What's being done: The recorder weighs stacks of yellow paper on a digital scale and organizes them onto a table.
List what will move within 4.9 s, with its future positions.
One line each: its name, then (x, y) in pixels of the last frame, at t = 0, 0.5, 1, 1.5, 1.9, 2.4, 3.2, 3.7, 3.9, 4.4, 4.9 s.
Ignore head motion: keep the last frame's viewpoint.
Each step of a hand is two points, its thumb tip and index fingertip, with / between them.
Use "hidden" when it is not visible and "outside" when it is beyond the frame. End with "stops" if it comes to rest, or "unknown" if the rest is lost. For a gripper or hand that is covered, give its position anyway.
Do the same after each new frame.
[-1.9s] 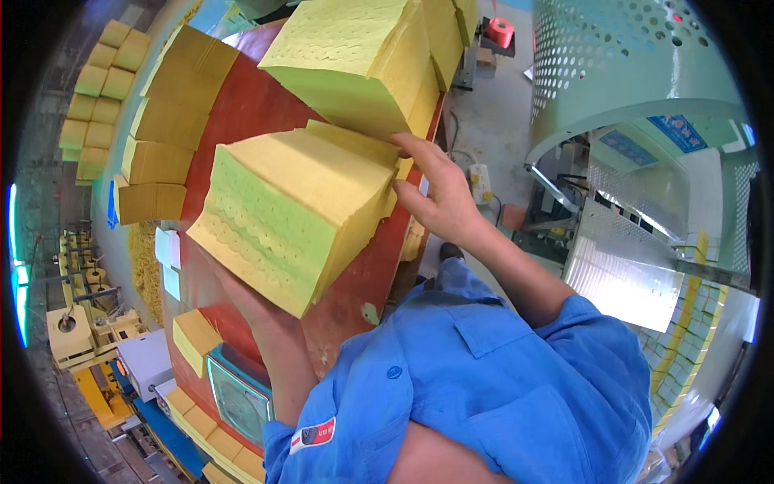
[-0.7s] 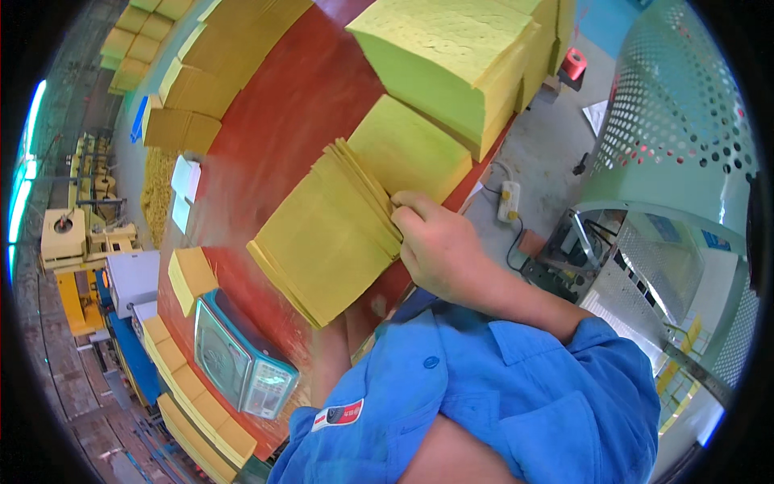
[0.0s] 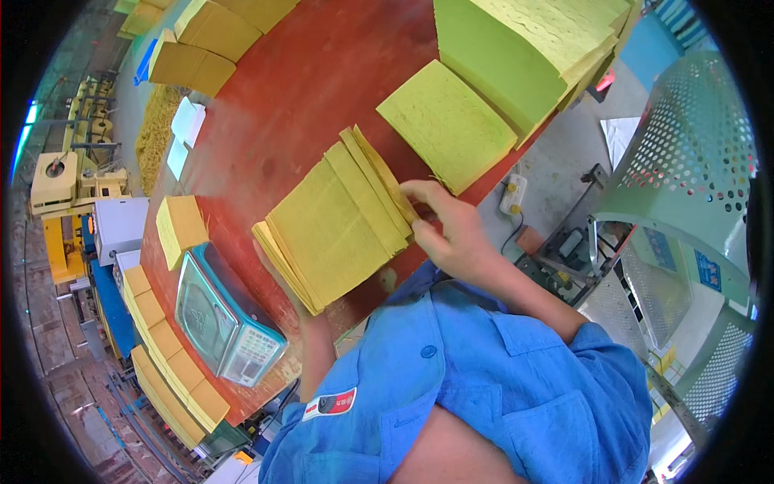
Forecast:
large yellow paper stack: (336, 221) (332, 227) (330, 230) (336, 239) (331, 243) (331, 243) (336, 246) (335, 265) (333, 270) (319, 272) (322, 271)
right hand: (420, 220)/(411, 193) (401, 216)/(390, 197) (376, 209)/(379, 176) (396, 221)/(392, 178) (395, 222)/(389, 172) (395, 214)/(405, 205) (400, 224)/(414, 208) (415, 222)/(421, 197) (425, 212)/(426, 197) (363, 240)/(360, 224) (403, 204)/(367, 162)

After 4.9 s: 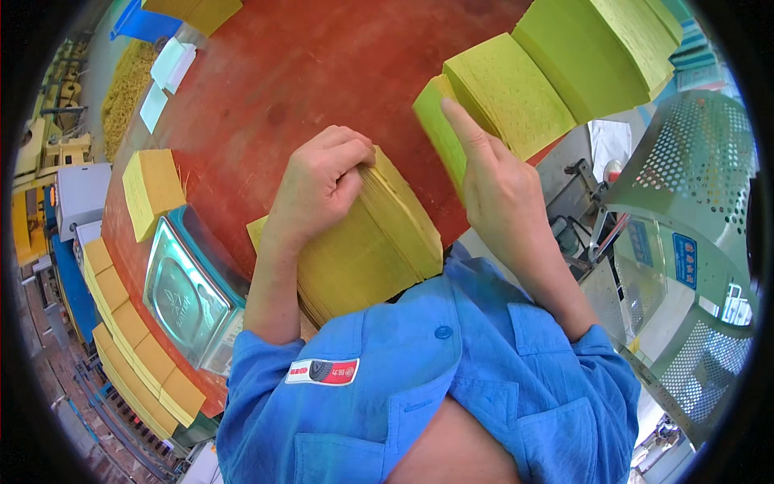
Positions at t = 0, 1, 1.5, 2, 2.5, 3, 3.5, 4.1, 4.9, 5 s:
large yellow paper stack: (363, 242) (344, 239) (345, 235) (368, 222) (364, 224) (358, 205) (378, 197) (395, 200) stops
left hand: (347, 167)/(364, 161) (269, 273)/(250, 264) (260, 265)/(265, 259) (305, 249)/(308, 246) (302, 255)/(309, 232) (340, 280)/(310, 236) (381, 273)/(329, 221) (296, 237)/(279, 202) (308, 250)/(294, 235) (311, 251)/(294, 234)
right hand: (472, 171)/(448, 117) (415, 198)/(404, 142) (417, 196)/(405, 142) (440, 186)/(424, 151) (427, 199)/(411, 154) (435, 223)/(428, 151) (426, 239)/(428, 173) (451, 218)/(457, 155) stops

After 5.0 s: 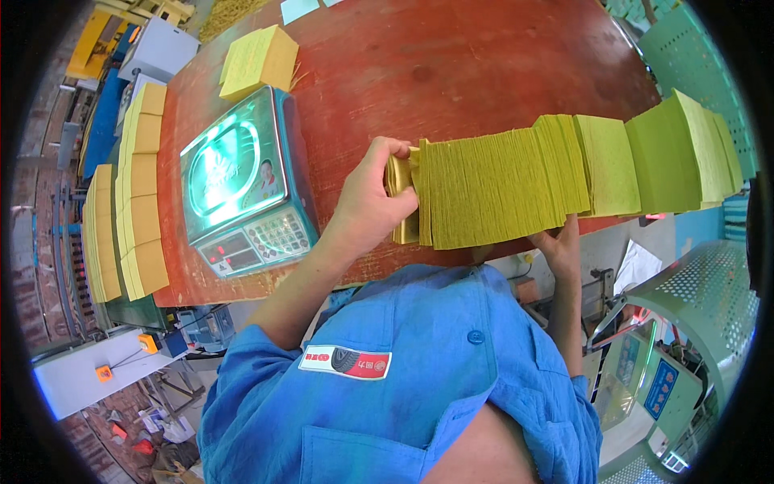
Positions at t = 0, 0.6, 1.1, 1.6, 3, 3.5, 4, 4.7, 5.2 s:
large yellow paper stack: (493, 188) (494, 185) (496, 183) (495, 184) (494, 182) (461, 178) (447, 193) (451, 181) (469, 169)
left hand: (409, 187)/(404, 164) (416, 170)/(413, 152) (412, 176)/(408, 129) (409, 167)/(419, 151) (379, 153)/(398, 131) (381, 165)/(406, 157) (366, 163)/(389, 167) (419, 218)/(412, 198) (449, 232)/(445, 206)
right hand: (524, 229)/(547, 187) (522, 230)/(546, 184) (521, 231)/(546, 183) (522, 230)/(547, 183) (522, 227)/(546, 182) (502, 229)/(554, 169) (521, 217)/(543, 185) (491, 238)/(533, 173) (479, 232)/(519, 173)

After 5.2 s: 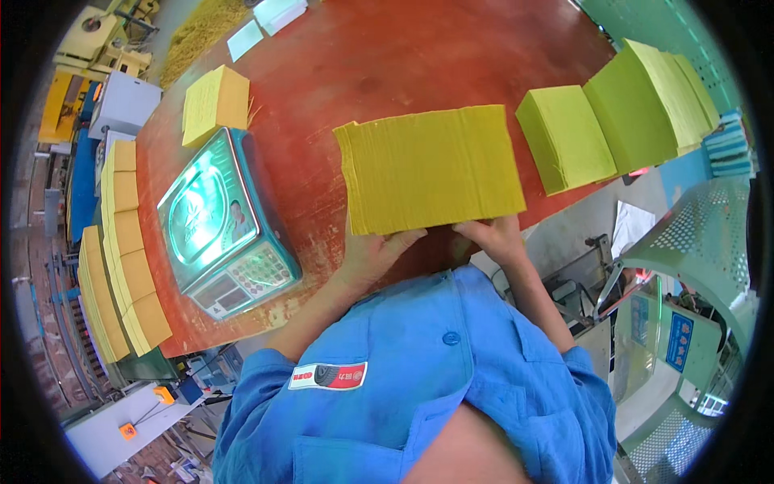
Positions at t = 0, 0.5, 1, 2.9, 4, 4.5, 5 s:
large yellow paper stack: (429, 169) (419, 151) (416, 167) (543, 99) (614, 115) (576, 110) (521, 81)
short yellow paper stack: (566, 138) (566, 138) (566, 138) (566, 138) (566, 138) (566, 138) (534, 159)
left hand: (421, 236)/(412, 211) (404, 184)/(387, 155) (326, 161)/(354, 174) (480, 140)/(491, 74) (613, 83)/(591, 7) (557, 22)/outside (457, 59)/(469, 61)
right hand: (452, 230)/(482, 162) (462, 183)/(486, 126) (481, 177)/(500, 141) (603, 138)/(566, 117) (603, 216)/(601, 193) (582, 214)/(596, 194) (565, 195)/(580, 172)

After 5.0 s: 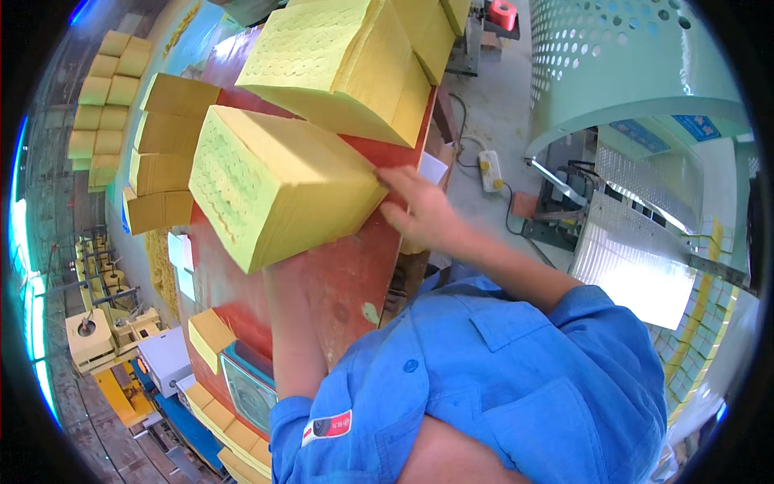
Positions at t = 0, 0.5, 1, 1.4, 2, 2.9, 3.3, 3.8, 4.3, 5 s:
large yellow paper stack: (278, 184) (276, 186) (271, 192) (268, 189) (276, 197) (321, 193) (326, 133) (333, 145) stops
short yellow paper stack: (363, 194) (365, 186) (349, 182) (343, 189) (356, 186) (395, 226) (398, 188) (354, 189) stops
yellow paper block: (295, 475) (295, 475) (295, 475) (295, 475) (295, 475) (295, 475) (295, 475) (295, 475) (295, 475) (322, 473)
left hand: (250, 213)/(264, 192) (188, 202)/(224, 187) (240, 220)/(255, 197) (243, 222)/(256, 207) (208, 209)/(220, 195) (298, 265)/(295, 207) (295, 195)/(303, 138) (305, 305)/(261, 284) outside (337, 477)/(311, 476)
right hand: (392, 205)/(387, 170) (370, 171)/(363, 154) (346, 149)/(346, 139) (333, 156)/(333, 135) (322, 138)/(321, 133) (317, 280)/(307, 236) (318, 230)/(308, 184) (374, 305)/(364, 306) (369, 444)/(366, 445) (354, 464)/(352, 453)

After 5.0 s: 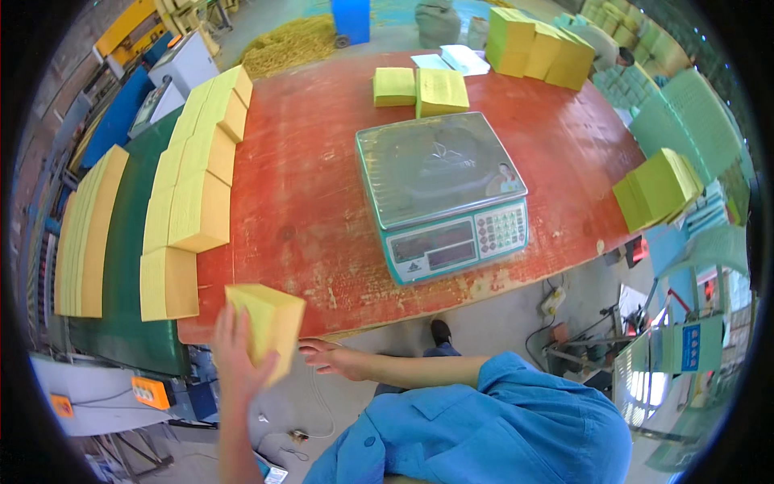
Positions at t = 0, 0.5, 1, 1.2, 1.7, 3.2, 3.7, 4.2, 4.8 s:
yellow paper block: (266, 327) (350, 206) (433, 156) stops
yellow paper block: (200, 211) (200, 211) (200, 211) (201, 217) (269, 286) (438, 89) (432, 102) (423, 105) (423, 105)
left hand: (267, 353)/(237, 310) (300, 252)/(326, 215) (278, 203)/(265, 203) (211, 203)/(175, 187) (258, 323)/(254, 279) (404, 35)/(418, 56) (407, 57)/(410, 81) (367, 93)/(368, 101) (309, 147)/(309, 146)
right hand: (307, 362)/(300, 348) (404, 282)/(399, 199) (470, 184)/(465, 131) (440, 217)/(428, 159) (267, 263)/(257, 231) (495, 65)/(469, 81) (478, 89)/(458, 104) (490, 111)/(461, 111) (513, 126)/(500, 114)

